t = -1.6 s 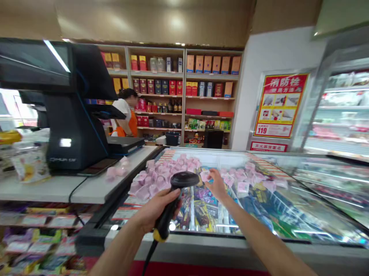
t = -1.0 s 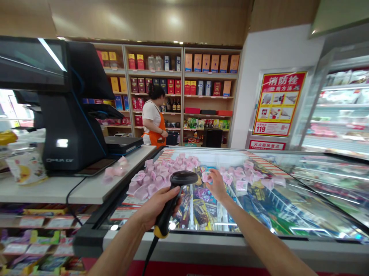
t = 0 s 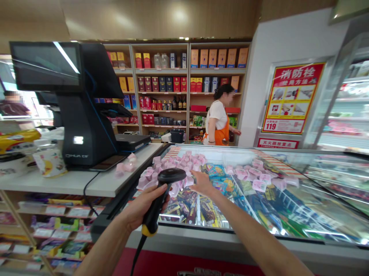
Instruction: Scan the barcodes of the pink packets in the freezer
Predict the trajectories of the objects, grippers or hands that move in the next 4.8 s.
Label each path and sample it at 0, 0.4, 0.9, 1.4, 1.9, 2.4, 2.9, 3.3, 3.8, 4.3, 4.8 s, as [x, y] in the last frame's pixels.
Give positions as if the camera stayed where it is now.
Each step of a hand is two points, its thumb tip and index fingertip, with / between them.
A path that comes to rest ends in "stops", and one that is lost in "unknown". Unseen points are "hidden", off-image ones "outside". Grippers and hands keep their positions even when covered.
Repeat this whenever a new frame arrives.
black and yellow barcode scanner: [160, 196] [167, 197] [177, 192] [171, 191] [165, 189] [170, 190] [171, 192] [173, 190] [168, 188] [166, 188] [172, 189]
small pink packet: [190, 179] [204, 173] [216, 169] [231, 171] hidden hidden hidden hidden hidden hidden hidden
small pink packet: hidden hidden hidden hidden [195, 168] [195, 169] [209, 167] [213, 169] [229, 171] hidden hidden
small pink packet: hidden hidden hidden hidden hidden hidden hidden hidden hidden [197, 164] [208, 170]
left hand: [168, 186]/[168, 192] [175, 187]/[174, 195] [185, 183]/[185, 190] [179, 181]/[178, 189] [173, 179]/[172, 187] [178, 180]/[176, 188] [178, 182]/[177, 189] [181, 180]/[181, 188] [176, 179]/[176, 185] [173, 178]/[174, 185] [180, 180]/[180, 187]
right hand: [190, 186]/[189, 172] [205, 177]/[207, 168] [217, 174]/[218, 166] [234, 173]/[229, 168] [196, 170]/[195, 164] [195, 171]/[193, 166] [212, 164]/[212, 163] [216, 168]/[214, 163] [230, 169]/[228, 166] [201, 169]/[195, 160] [212, 168]/[209, 165]

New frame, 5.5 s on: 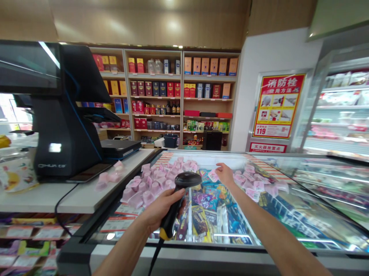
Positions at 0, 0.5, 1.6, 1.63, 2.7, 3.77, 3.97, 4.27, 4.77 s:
black and yellow barcode scanner: [176, 201] [194, 187] [221, 191] [221, 190] [262, 184] [242, 193] [244, 191] [258, 185] [265, 183]
small pink packet: [213, 176] [232, 173] hidden hidden hidden hidden hidden hidden hidden
small pink packet: hidden hidden [187, 166] [188, 165] [221, 175] stops
small pink packet: hidden hidden hidden hidden hidden [200, 170] [202, 173] [211, 176] [226, 173]
left hand: [186, 190]/[185, 198] [200, 176]/[199, 184] [182, 165]/[186, 168] [183, 166]/[186, 168] [214, 171]/[216, 171] [196, 165]/[195, 165] [198, 166]/[198, 166] [210, 174]/[210, 173] [229, 179]/[224, 170]
right hand: [218, 171]/[215, 166] [232, 173]/[231, 169] [219, 178]/[213, 185] [219, 178]/[214, 186] [258, 173]/[256, 178] [238, 182]/[236, 191] [241, 180]/[239, 189] [254, 175]/[253, 182] [260, 173]/[260, 179]

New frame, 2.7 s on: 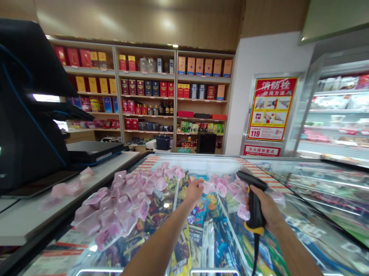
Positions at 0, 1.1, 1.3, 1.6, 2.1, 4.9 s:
black and yellow barcode scanner: [254, 201] [229, 215] [232, 211] [250, 202] [258, 199] [244, 218]
small pink packet: hidden [184, 179] [186, 182] [197, 187] [214, 183] hidden
left hand: [201, 180]/[202, 181] [180, 173]/[180, 173] [182, 175]/[182, 174] [196, 184]/[195, 183] [217, 191]/[212, 179] [167, 197]/[168, 183]
right hand: [249, 187]/[247, 192] [224, 199]/[221, 210] [228, 196]/[225, 208] [245, 189]/[244, 197] [253, 186]/[253, 193] [239, 201]/[235, 209]

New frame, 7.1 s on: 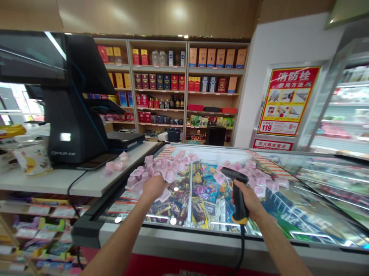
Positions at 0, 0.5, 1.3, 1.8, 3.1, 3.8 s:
black and yellow barcode scanner: [238, 194] [226, 194] [242, 190] [256, 193] [224, 194] [252, 187]
small pink packet: [158, 176] [180, 168] [198, 172] [218, 177] stops
small pink packet: hidden hidden hidden hidden [182, 169] [212, 174]
left hand: [167, 184]/[164, 184] [175, 167]/[179, 170] unknown
right hand: [234, 181]/[232, 190] [223, 180]/[219, 188] [239, 177]/[235, 184] [253, 180]/[249, 185] [220, 180]/[217, 188] [249, 175]/[247, 181]

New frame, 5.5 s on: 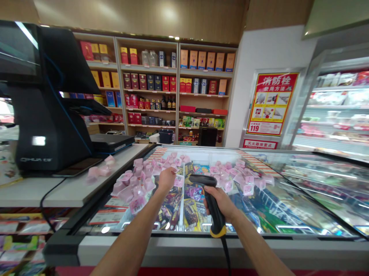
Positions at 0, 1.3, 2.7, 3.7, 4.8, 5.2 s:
black and yellow barcode scanner: [211, 202] [230, 182] [207, 186] [218, 182] [195, 190] [208, 185]
small pink packet: [178, 181] [210, 179] hidden hidden hidden hidden
small pink packet: hidden hidden [175, 176] [208, 178] hidden hidden
left hand: [176, 173]/[176, 173] [185, 181]/[185, 173] [174, 172]/[174, 172] unknown
right hand: [206, 187]/[204, 195] [227, 170]/[226, 177] [204, 173]/[202, 181] [215, 170]/[213, 177] [192, 177]/[188, 182] [205, 172]/[204, 180]

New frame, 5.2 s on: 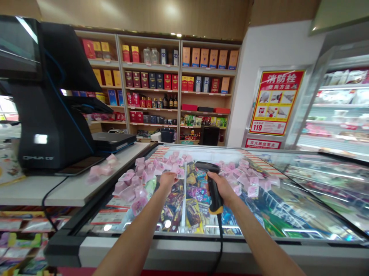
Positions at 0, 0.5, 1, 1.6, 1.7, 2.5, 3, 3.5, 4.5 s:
black and yellow barcode scanner: [212, 186] [232, 184] [218, 186] [194, 193] [194, 195] [211, 188] [227, 181] [217, 180] outside
small pink packet: [180, 173] [204, 171] [207, 179] hidden hidden hidden hidden hidden hidden
small pink packet: hidden hidden hidden [140, 201] [142, 200] [175, 181] [202, 173] hidden hidden
left hand: [175, 169]/[176, 169] [203, 172]/[201, 171] [190, 175]/[188, 174] [137, 207]/[140, 199] [141, 201]/[143, 198] [174, 175]/[172, 174] [203, 174]/[203, 172] [201, 170]/[202, 170] outside
right hand: [209, 173]/[207, 181] [229, 171]/[226, 178] [215, 173]/[213, 181] [191, 180]/[190, 189] [190, 181]/[189, 191] [208, 175]/[206, 185] [225, 170]/[222, 176] [216, 168]/[212, 174] [174, 173]/[174, 170]

